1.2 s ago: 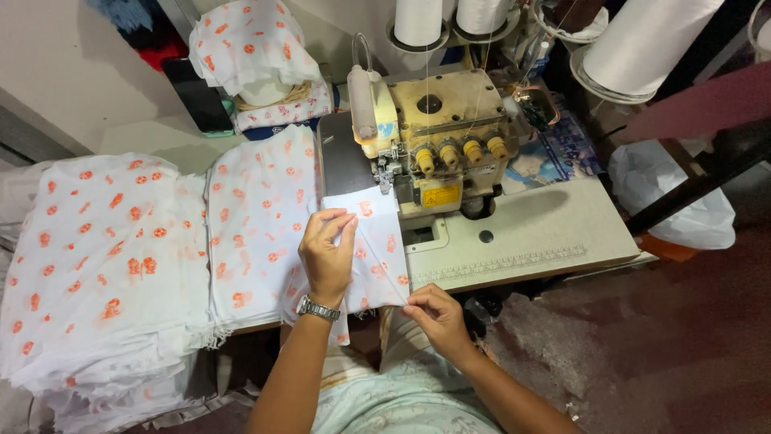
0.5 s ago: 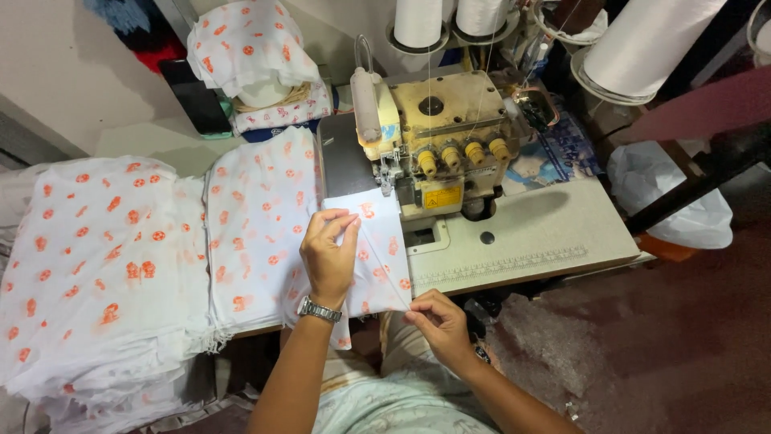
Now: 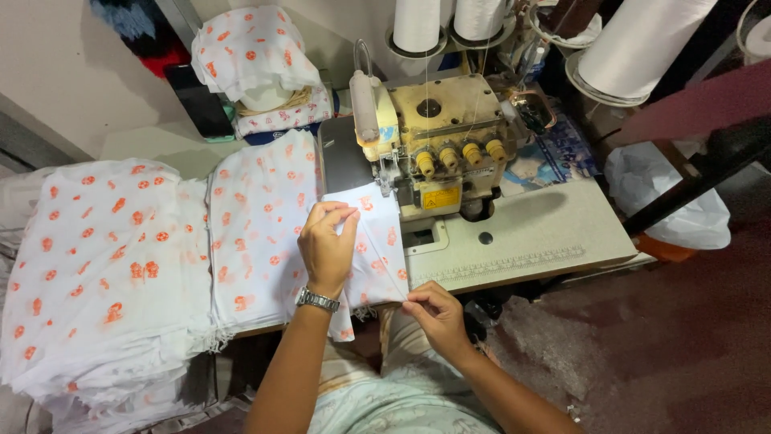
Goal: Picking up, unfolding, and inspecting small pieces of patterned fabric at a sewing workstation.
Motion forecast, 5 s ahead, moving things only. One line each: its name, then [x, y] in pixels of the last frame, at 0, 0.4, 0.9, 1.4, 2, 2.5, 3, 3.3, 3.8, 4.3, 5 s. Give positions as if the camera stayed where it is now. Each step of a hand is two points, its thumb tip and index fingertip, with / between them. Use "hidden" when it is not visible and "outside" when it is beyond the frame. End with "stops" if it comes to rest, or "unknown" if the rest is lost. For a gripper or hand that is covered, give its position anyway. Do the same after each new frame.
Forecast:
small white fabric piece with orange print: [365, 247] [363, 236] [361, 222] [360, 212] [359, 197] [355, 187] [350, 180] [348, 174] [344, 172] [341, 168] [316, 230]
left hand: [354, 213]/[355, 213] [353, 205]/[346, 199] [353, 196]/[348, 198] [353, 200]/[346, 191] [354, 198]/[343, 180] [350, 187]/[336, 170] [344, 178]/[329, 163] [342, 174]/[324, 159] [339, 167]/[321, 153] [328, 158]/[317, 152] [306, 214]/[275, 191]
right hand: [406, 303]/[405, 304] [402, 290]/[401, 287] [397, 273]/[397, 269] [394, 258]/[394, 255] [393, 233]/[395, 229] [391, 217]/[391, 214] [392, 213]/[390, 198] [405, 237]/[405, 218] [410, 359]/[408, 327] outside/[415, 373] [373, 256]/[371, 224]

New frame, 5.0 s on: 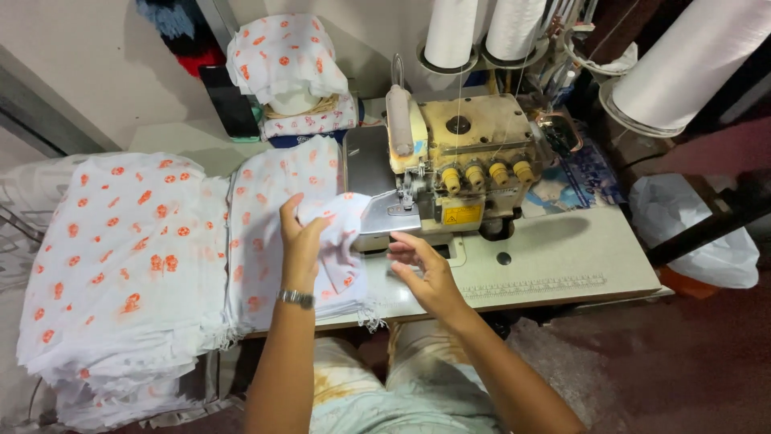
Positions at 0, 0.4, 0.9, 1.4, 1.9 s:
small white fabric piece with orange print: [337, 235] [408, 270] [420, 257] [418, 272] [397, 283]
left hand: [329, 219]/[300, 194] [395, 284]/[387, 261] [405, 276]/[402, 269] [401, 275]/[404, 278] [423, 328]/[389, 272]
right hand: [393, 266]/[394, 234] [423, 242]/[417, 243] [439, 226]/[432, 218] [423, 268]/[425, 248] [402, 281]/[394, 277]

